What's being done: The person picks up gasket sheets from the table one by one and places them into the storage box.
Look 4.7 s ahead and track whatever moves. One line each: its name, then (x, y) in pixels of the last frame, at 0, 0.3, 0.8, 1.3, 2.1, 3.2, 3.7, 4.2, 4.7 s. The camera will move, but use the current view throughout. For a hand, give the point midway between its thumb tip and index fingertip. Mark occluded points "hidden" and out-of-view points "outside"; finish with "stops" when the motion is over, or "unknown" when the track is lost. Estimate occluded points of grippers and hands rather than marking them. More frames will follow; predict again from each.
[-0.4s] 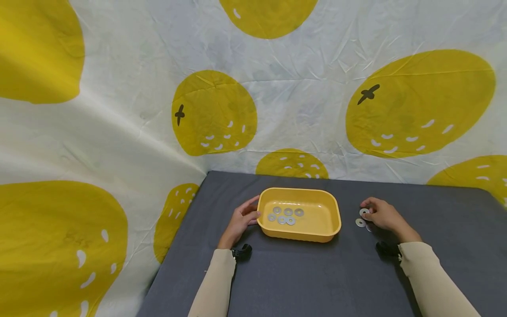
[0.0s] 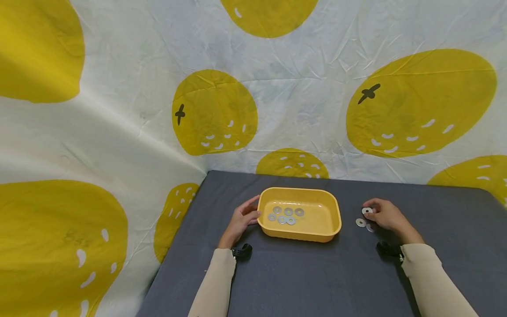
silver metal washer gasket: (367, 210) (367, 210) (364, 205) (356, 200) (326, 201) (295, 207) (282, 212) (275, 219) (274, 222)
right hand: (371, 212) (372, 212) (368, 208) (359, 203) (330, 203) (300, 210) (286, 215) (279, 222) (279, 224)

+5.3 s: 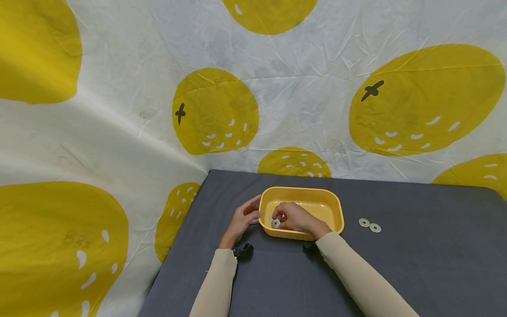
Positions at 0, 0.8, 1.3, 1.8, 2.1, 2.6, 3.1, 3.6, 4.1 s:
silver metal washer gasket: (375, 227) (375, 227) (375, 227) (375, 227) (375, 227) (375, 227) (378, 226) (378, 223) (374, 213)
right hand: (281, 226) (293, 206) (343, 200) (376, 208) (383, 221) (381, 229) (383, 228) (379, 225) (378, 217)

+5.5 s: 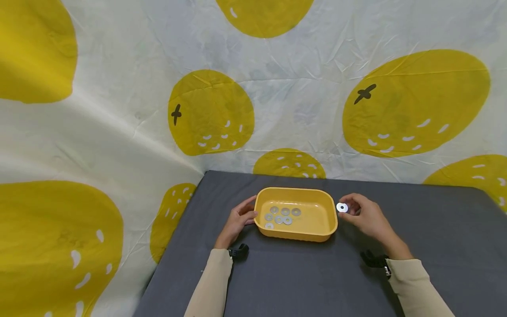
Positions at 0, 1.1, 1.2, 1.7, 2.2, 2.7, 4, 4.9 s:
silver metal washer gasket: (342, 208) (316, 211) (313, 210) (301, 210) (291, 213) (286, 218) (284, 228) (284, 228)
right hand: (346, 210) (320, 214) (317, 214) (305, 214) (295, 217) (288, 222) (291, 215) (353, 202)

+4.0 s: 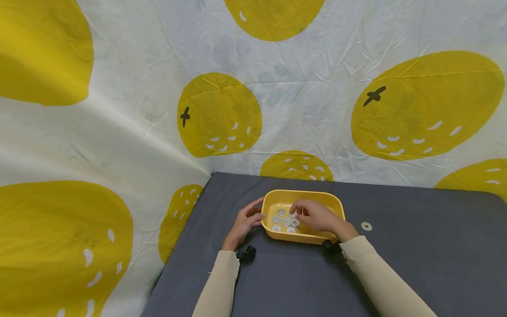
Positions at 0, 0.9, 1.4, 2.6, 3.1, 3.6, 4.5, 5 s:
silver metal washer gasket: (367, 226) (367, 226) (366, 224) (367, 225) (367, 225) (366, 221) (363, 212) (362, 211)
right hand: (299, 217) (362, 205) (373, 224) (375, 227) (372, 227) (371, 222) (368, 215) (366, 214)

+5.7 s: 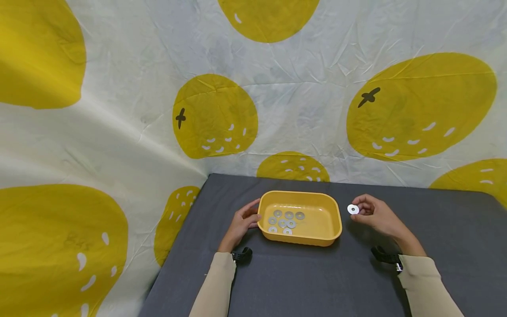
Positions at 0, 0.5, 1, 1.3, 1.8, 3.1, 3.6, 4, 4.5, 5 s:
silver metal washer gasket: (353, 210) (347, 210) (340, 211) (335, 211) (327, 213) (303, 215) (302, 224) (301, 227) stops
right hand: (358, 212) (352, 213) (345, 214) (340, 215) (332, 216) (308, 216) (307, 225) (306, 228) (308, 220) (336, 203)

